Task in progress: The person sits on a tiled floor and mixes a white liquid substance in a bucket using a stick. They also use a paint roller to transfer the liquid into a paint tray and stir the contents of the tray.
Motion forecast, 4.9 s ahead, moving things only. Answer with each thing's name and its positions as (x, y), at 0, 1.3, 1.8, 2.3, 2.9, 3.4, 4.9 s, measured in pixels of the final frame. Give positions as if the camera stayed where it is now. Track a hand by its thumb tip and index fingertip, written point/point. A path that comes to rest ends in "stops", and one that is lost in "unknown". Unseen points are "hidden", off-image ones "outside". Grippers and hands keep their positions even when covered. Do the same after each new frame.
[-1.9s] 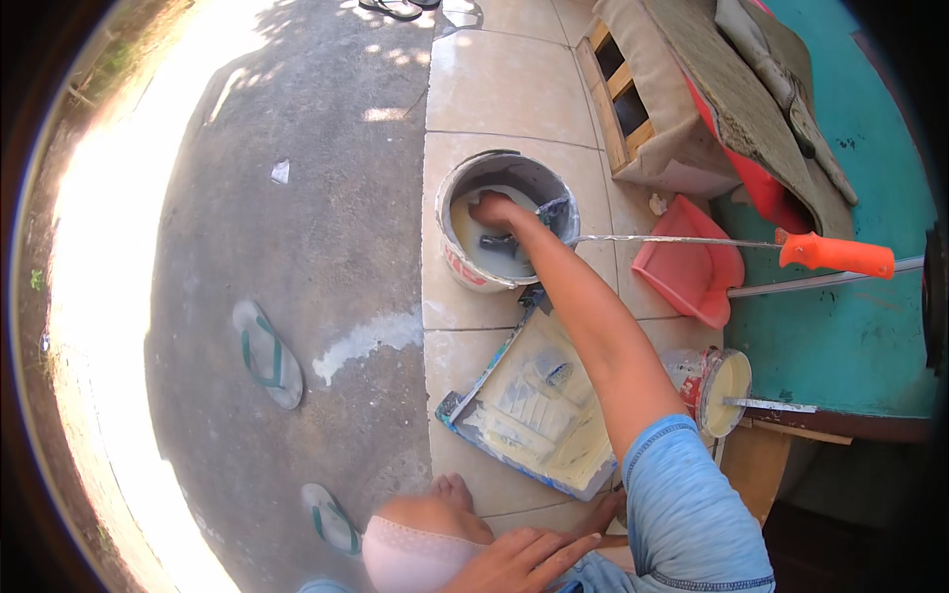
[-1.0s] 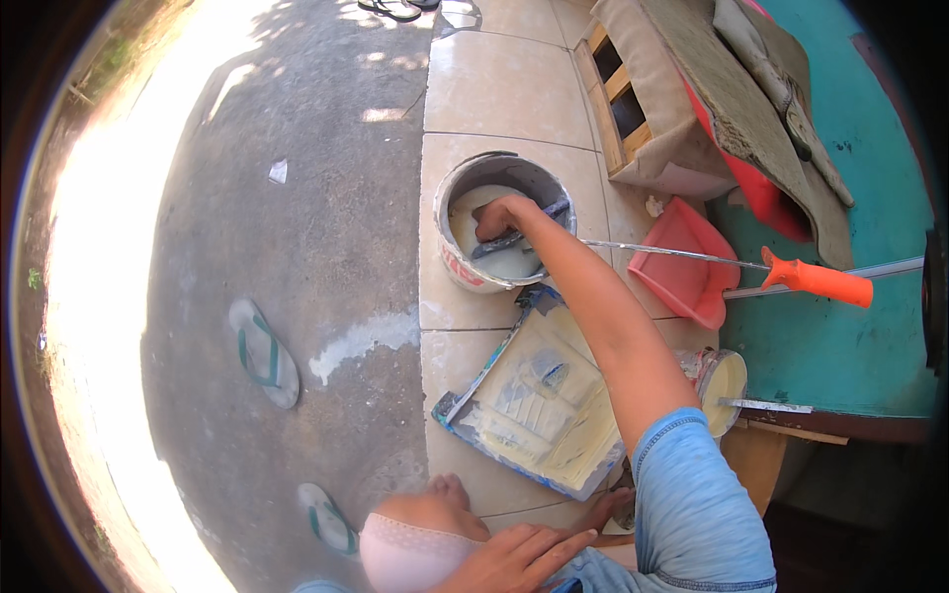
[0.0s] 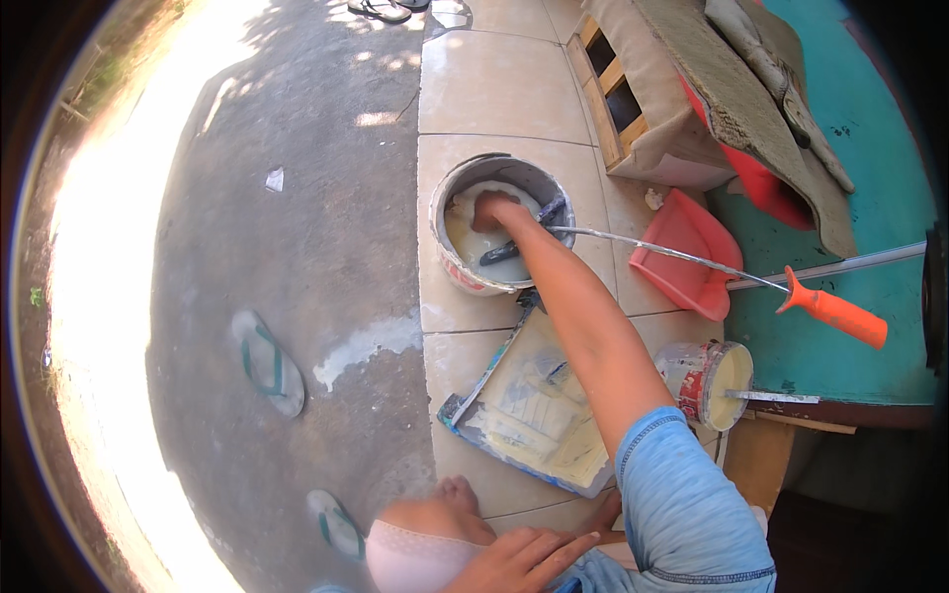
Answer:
right hand: (478, 229)/(484, 216) (480, 235)/(480, 231) (492, 224)/(497, 219) (450, 231)/(451, 224) (484, 229)/(482, 224) stops

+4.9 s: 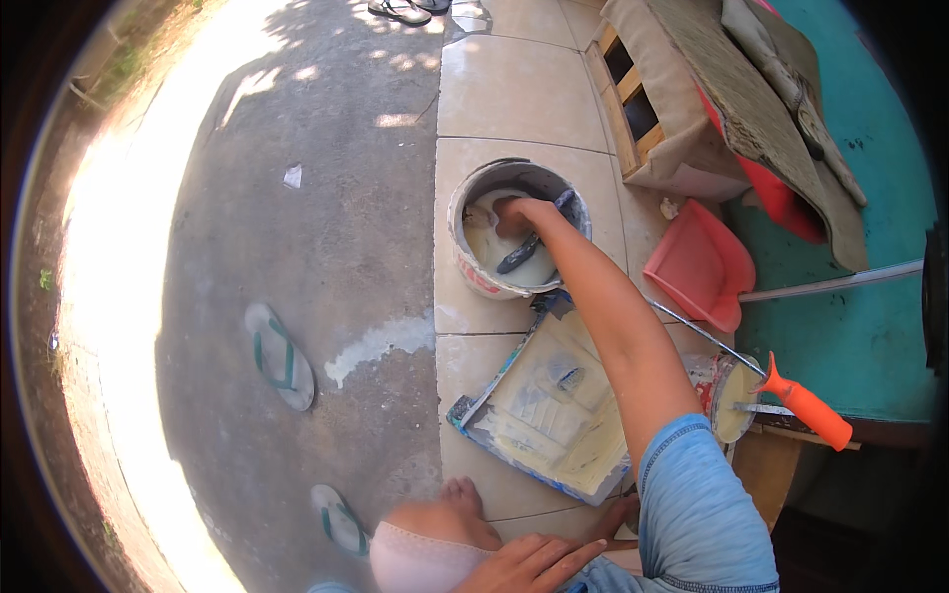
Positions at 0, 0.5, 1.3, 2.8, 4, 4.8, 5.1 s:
small plastic cup: (483, 216) (479, 218) hidden hidden hidden hidden (490, 237)
left hand: (564, 585)/(594, 539) (564, 587)/(596, 536) outside/(591, 539) outside/(596, 540) (573, 591)/(600, 542) outside/(603, 553) outside/(597, 553)
right hand: (506, 233)/(504, 225) (491, 236)/(494, 223) (483, 240)/(483, 229) (472, 242)/(478, 230) (488, 240)/(475, 227) (512, 269)/(502, 256) (496, 249)/(489, 241)

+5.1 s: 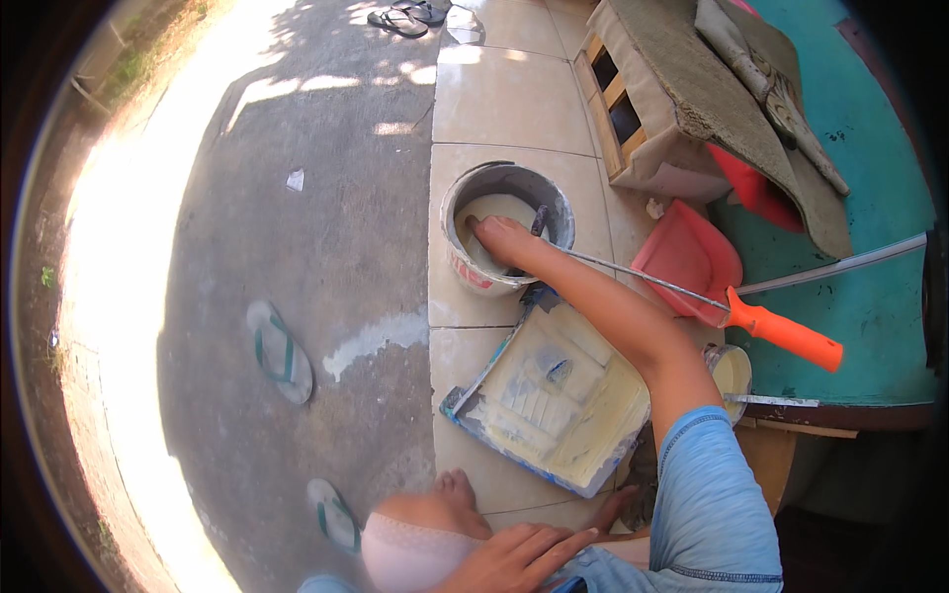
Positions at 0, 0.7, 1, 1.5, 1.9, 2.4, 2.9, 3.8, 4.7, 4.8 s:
small plastic cup: (480, 237) (479, 231) (490, 237) (602, 360) (698, 403) (742, 387) (746, 380) hidden hidden hidden
left hand: (560, 587)/(583, 532) outside/(581, 548) outside/(585, 557) outside/(604, 550) (577, 590)/(604, 539) (581, 586)/(609, 536) (586, 590)/(614, 540) (593, 591)/(619, 539) (576, 581)/(602, 531) (582, 574)/(605, 525)
right hand: (486, 249)/(479, 241) (500, 220)/(486, 209) (514, 228)/(509, 221) (623, 341)/(615, 328) (714, 396)/(709, 388) (758, 385)/(758, 381) (763, 379)/(766, 378) (728, 402)/(728, 404) (634, 439)/(644, 437) (685, 468)/(696, 470)

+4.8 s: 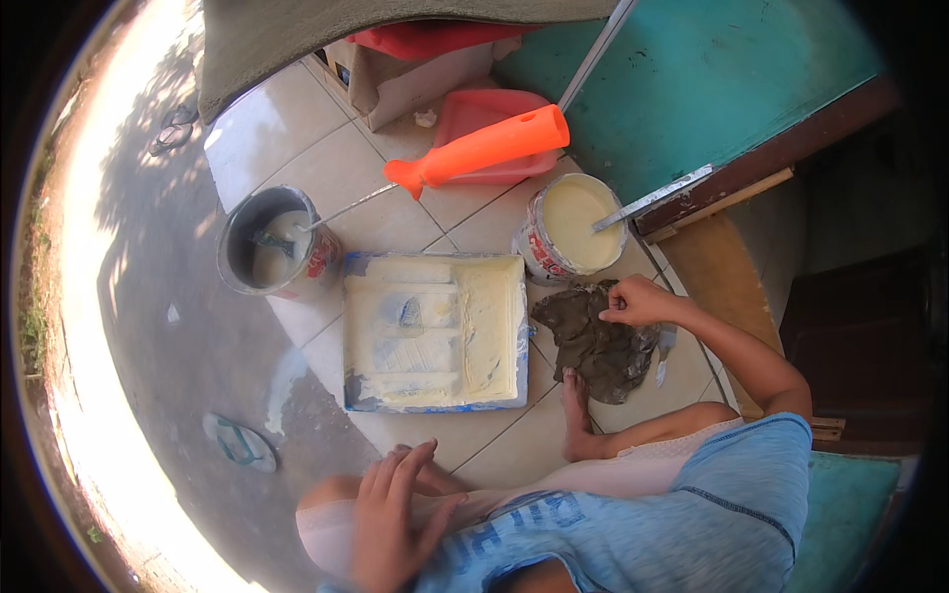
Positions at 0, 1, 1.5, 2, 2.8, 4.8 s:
flat paint-covered wooden stirring stick: (654, 197) (669, 197) (667, 209) (670, 213) (667, 216) (661, 197)
left hand: (453, 502)/(427, 445) (491, 465)/(459, 415) (487, 468)/(456, 417) (491, 468)/(461, 416) (488, 466)/(459, 414) (491, 468)/(469, 412)
right hand: (603, 321)/(621, 314) (614, 204)/(615, 202) (615, 223)/(615, 223) (623, 221)/(621, 216) (611, 234)/(606, 236) (606, 217)/(605, 216)

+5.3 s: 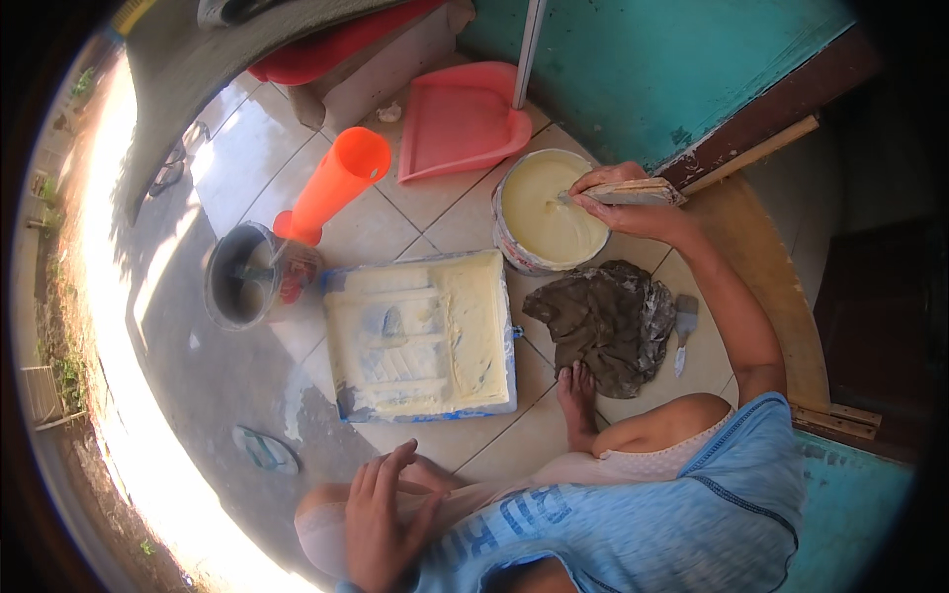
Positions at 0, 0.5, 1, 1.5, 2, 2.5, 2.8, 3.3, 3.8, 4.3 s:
flat paint-covered wooden stirring stick: (626, 193) (628, 203) (633, 206) (643, 201) (646, 188) (649, 174) (639, 199) (642, 186) (648, 176) (644, 168)
right hand: (579, 199)/(580, 193) (579, 217)/(578, 212) (586, 219)/(581, 218) (597, 221)/(594, 224) (602, 208)/(601, 211) (610, 195)/(611, 196) (593, 218)/(594, 216) (599, 207)/(598, 211) (609, 197)/(609, 199) (601, 191)/(603, 191)

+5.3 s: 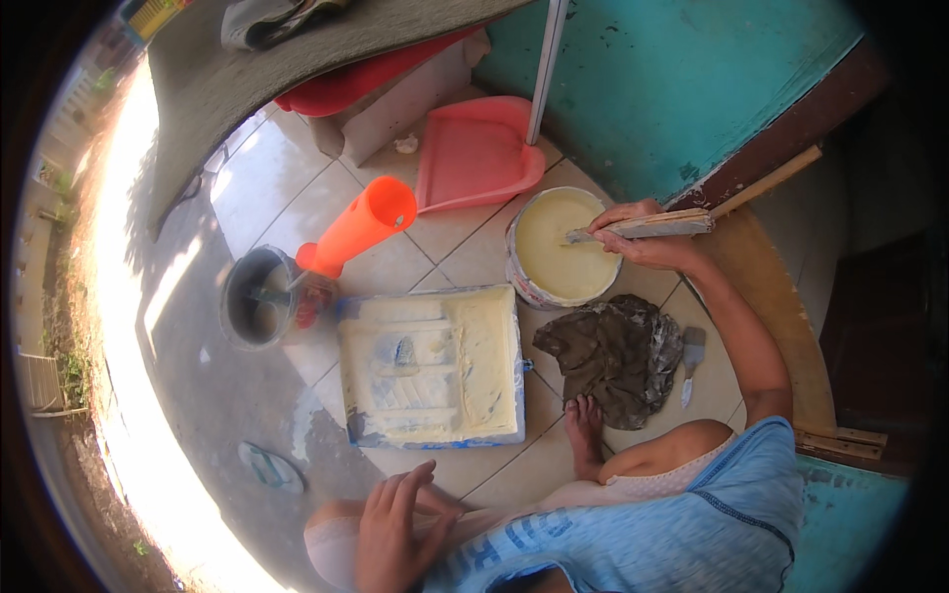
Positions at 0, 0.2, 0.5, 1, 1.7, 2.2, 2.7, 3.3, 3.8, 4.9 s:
flat paint-covered wooden stirring stick: (644, 227) (658, 226) (647, 235) (653, 241) (650, 231) (648, 245) (655, 242) (668, 222) (664, 219) (640, 236)
right hand: (600, 236)/(598, 234) (617, 253)/(615, 255) (605, 246)/(600, 240) (610, 262)/(608, 259) (606, 239)/(606, 231) (603, 253)/(600, 245) (614, 258)/(608, 253) (627, 245)/(625, 244) (622, 234)/(623, 228) (598, 264)/(596, 255)

